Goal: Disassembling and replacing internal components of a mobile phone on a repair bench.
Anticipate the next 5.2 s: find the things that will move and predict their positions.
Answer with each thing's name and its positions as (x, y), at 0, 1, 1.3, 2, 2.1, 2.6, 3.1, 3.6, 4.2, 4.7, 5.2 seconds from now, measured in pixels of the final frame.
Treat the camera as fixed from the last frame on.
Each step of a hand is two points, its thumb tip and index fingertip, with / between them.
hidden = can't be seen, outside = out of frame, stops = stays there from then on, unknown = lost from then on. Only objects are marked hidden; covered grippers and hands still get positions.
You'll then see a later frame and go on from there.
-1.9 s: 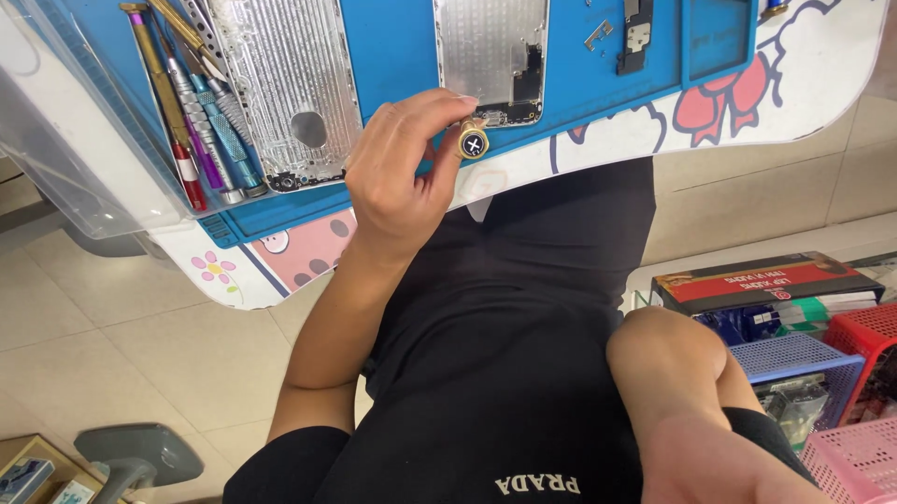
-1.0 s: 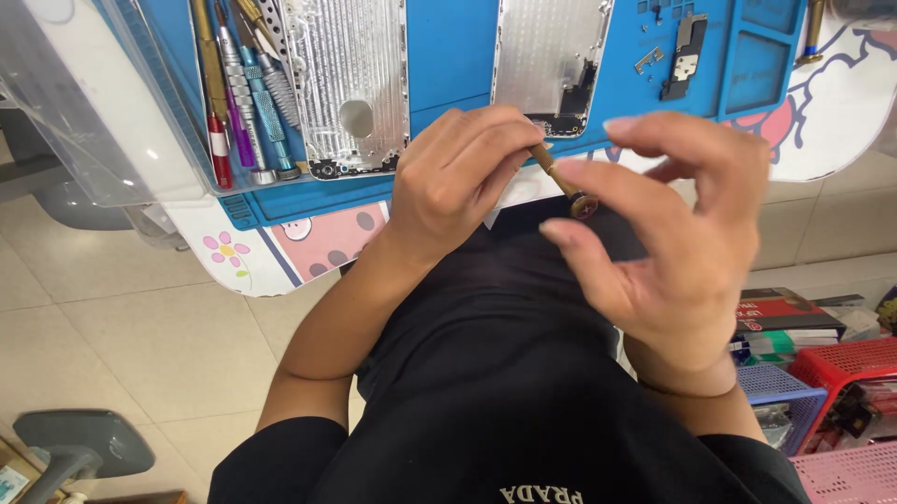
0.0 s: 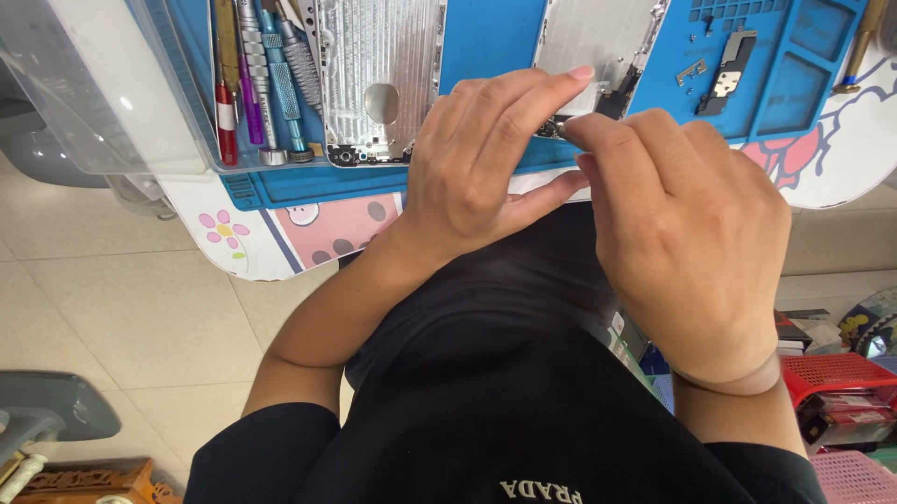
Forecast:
gold precision screwdriver: hidden hidden hidden hidden (571, 126) (581, 126) (598, 114) (589, 128) (651, 122) (646, 135) (643, 135)
left hand: (582, 168)/(571, 78) (553, 157)/(553, 82) (545, 152)/(547, 81) (542, 150)/(551, 81) (540, 150)/(548, 77) (541, 148)/(540, 72) (539, 151)/(544, 72) (541, 146)/(546, 69) (549, 144)/(557, 72) (560, 134)/(564, 66) (557, 133)/(576, 59)
right hand: (593, 156)/(585, 133) (574, 133)/(612, 135) (580, 142)/(599, 137) (574, 128)/(589, 111) (586, 132)/(584, 112) (601, 136)/(579, 101) (584, 127)/(580, 84) (591, 123)/(579, 99) (637, 124)/(681, 76) (684, 143)/(719, 98) (667, 145)/(704, 102)

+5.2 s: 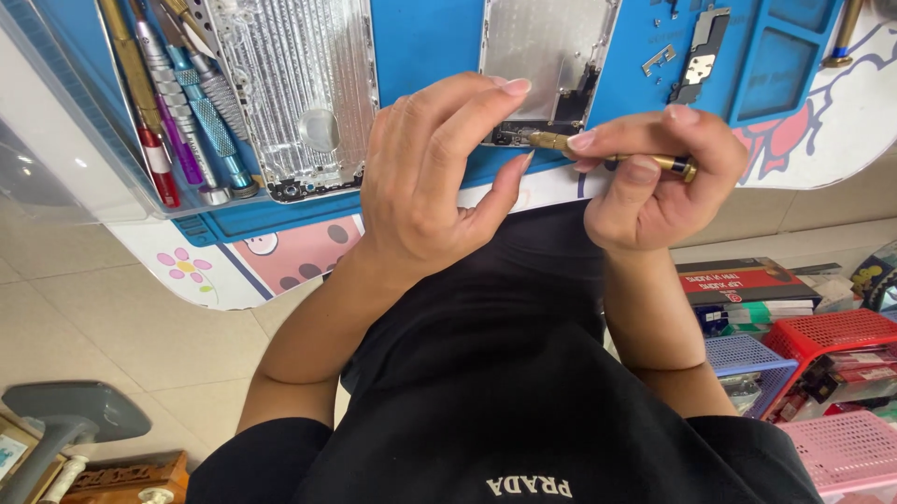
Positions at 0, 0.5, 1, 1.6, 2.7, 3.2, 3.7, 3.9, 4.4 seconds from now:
gold precision screwdriver: (605, 151) (637, 152) (649, 147) (730, 97) (800, 105) (803, 99) (758, 109) (657, 143) (539, 146)
left hand: (511, 153)/(509, 88) (527, 138)/(523, 89) (536, 146)/(530, 101) (549, 158)/(540, 106) (649, 94)/(739, 16) (619, 123)/(684, 91) (408, 124)/(448, 64) (413, 121)/(443, 60) (419, 111)/(438, 51)
right hand: (631, 162)/(671, 110) (683, 156)/(738, 100) (699, 147)/(758, 80) (810, 107)/(874, 49) (867, 104)/outside (861, 98)/outside (833, 122)/(854, 93) (716, 144)/(756, 96) (580, 173)/(585, 127)

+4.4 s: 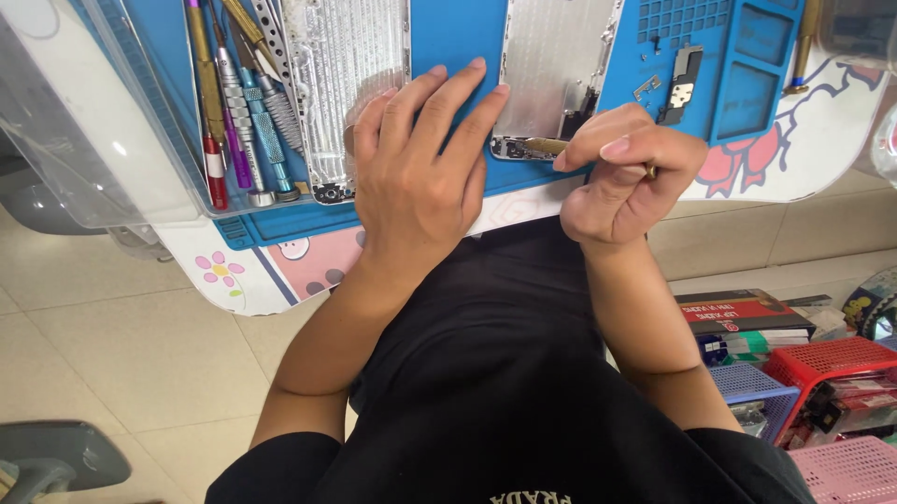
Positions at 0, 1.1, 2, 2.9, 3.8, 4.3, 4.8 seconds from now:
gold precision screwdriver: (583, 157) (598, 163) (598, 173) (555, 159) (550, 155) (556, 154) (544, 154)
left hand: (474, 134)/(498, 87) (477, 133)/(501, 86) (480, 134)/(504, 86) (476, 150)/(492, 104) stops
right hand: (619, 176)/(618, 142) (553, 154)/(617, 133) (555, 169)/(607, 145) (521, 133)/(562, 148) (527, 144)/(557, 159) (531, 147)/(576, 156) (528, 146)/(564, 152)

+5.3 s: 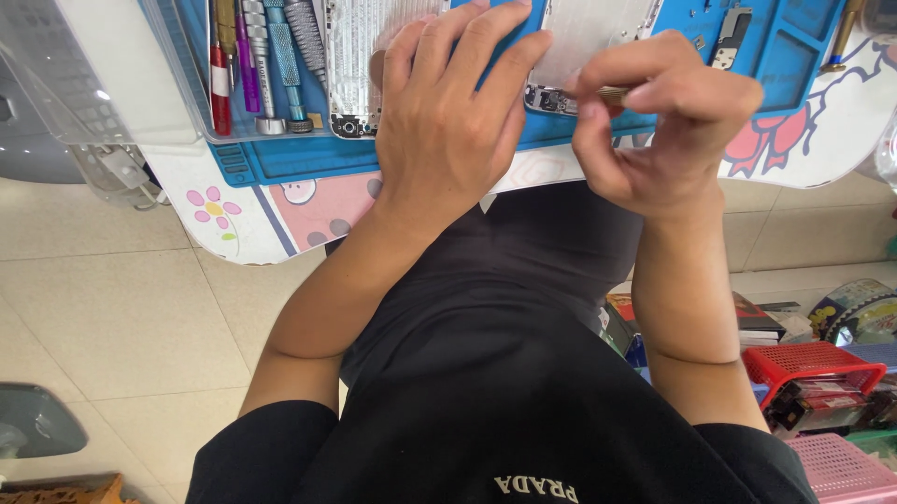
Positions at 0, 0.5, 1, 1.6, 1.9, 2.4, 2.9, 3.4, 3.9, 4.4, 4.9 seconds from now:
gold precision screwdriver: (612, 97) (637, 104) (641, 102) (646, 98) (664, 94) (672, 88) (737, 78) (799, 82) (800, 92) (790, 97) (783, 95)
left hand: (504, 90)/(534, 41) (511, 85)/(537, 35) (517, 79)/(550, 27) (518, 75)/(550, 33) (546, 93)/(561, 46) (549, 89)/(554, 74) (575, 113)/(561, 107) (579, 120)/(570, 120) (586, 126)/(590, 121) (651, 91)/(661, 79) (639, 82)/(656, 67)
right hand: (585, 84)/(643, 81) (638, 99)/(690, 92) (640, 104)/(685, 89) (649, 98)/(692, 86) (676, 94)/(725, 76) (691, 87)/(740, 67) (769, 82)/(834, 62) (832, 85)/(895, 69) (823, 93)/(872, 83) (816, 99)/(859, 90) (805, 98)/(850, 88)

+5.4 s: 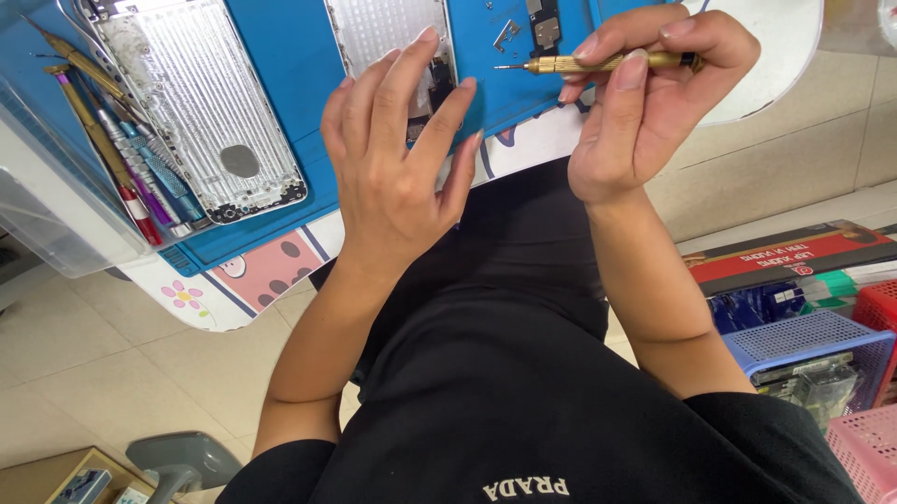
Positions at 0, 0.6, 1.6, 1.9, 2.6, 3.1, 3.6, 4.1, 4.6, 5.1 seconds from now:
gold precision screwdriver: (603, 63) (598, 65) (609, 63) (596, 107) (593, 123) (584, 127) (580, 135) (598, 146) (591, 148) (588, 150)
silver phone housing with black flex cable: (384, 31) (384, 31) (376, 36) (382, 46) (382, 46) (382, 46) (382, 46) (392, 8) (366, 14) (358, 47)
left hand: (467, 138)/(465, 86) (467, 135)/(463, 90) (462, 138)/(451, 79) (474, 210)/(497, 200) (494, 250)/(470, 233) (494, 241)/(477, 223) (453, 112)/(324, 41) (437, 117)/outside (401, 118)/(361, 28) (412, 162)/(293, 96)
right hand: (634, 54)/(669, 30) (631, 56)/(665, 33) (636, 63)/(680, 36) (643, 62)/(677, 32) (638, 62)/outside (623, 63)/(640, 5) (620, 71)/(630, 21) (625, 93)/(629, 53) (612, 96)/(608, 68) (615, 90)/(603, 68)

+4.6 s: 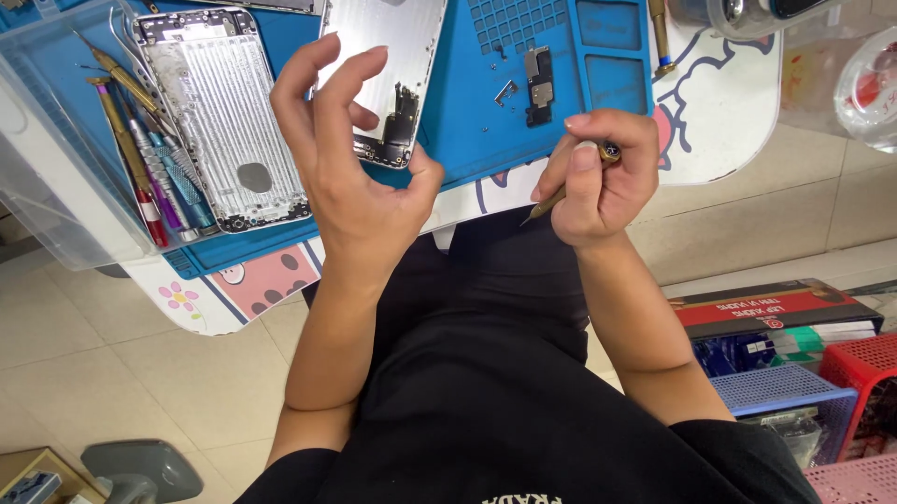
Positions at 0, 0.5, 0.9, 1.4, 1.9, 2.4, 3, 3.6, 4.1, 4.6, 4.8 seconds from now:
gold precision screwdriver: (566, 188) (564, 190) (530, 240) (510, 270) (521, 280) (639, 278) (430, 291) (394, 272) (397, 267) (408, 260) (413, 260)
silver phone housing with black flex cable: (384, 59) (374, 85) (481, 165) (467, 204) (503, 200) (497, 220) (469, 230) (460, 231) (465, 227) (463, 224) (465, 219)
left hand: (405, 146)/(380, 71) (411, 185)/(317, 119) (438, 279)/(387, 291) (395, 333)/(344, 323) (390, 267)/(396, 214) (399, 260)/(403, 223) (394, 288)/(403, 223) (387, 283)/(404, 212) (391, 284)/(410, 212) (384, 278)/(407, 210) (383, 277)/(407, 207)
right hand: (585, 146)/(583, 123) (588, 141)/(579, 123) (551, 223)/(528, 186) (513, 228)/(509, 207) (528, 237)/(531, 201) (632, 250)/(627, 236) (403, 281)/(384, 251) (383, 286)/(374, 262) (379, 284)/(380, 262) (388, 279)/(390, 255) (384, 276)/(379, 246)

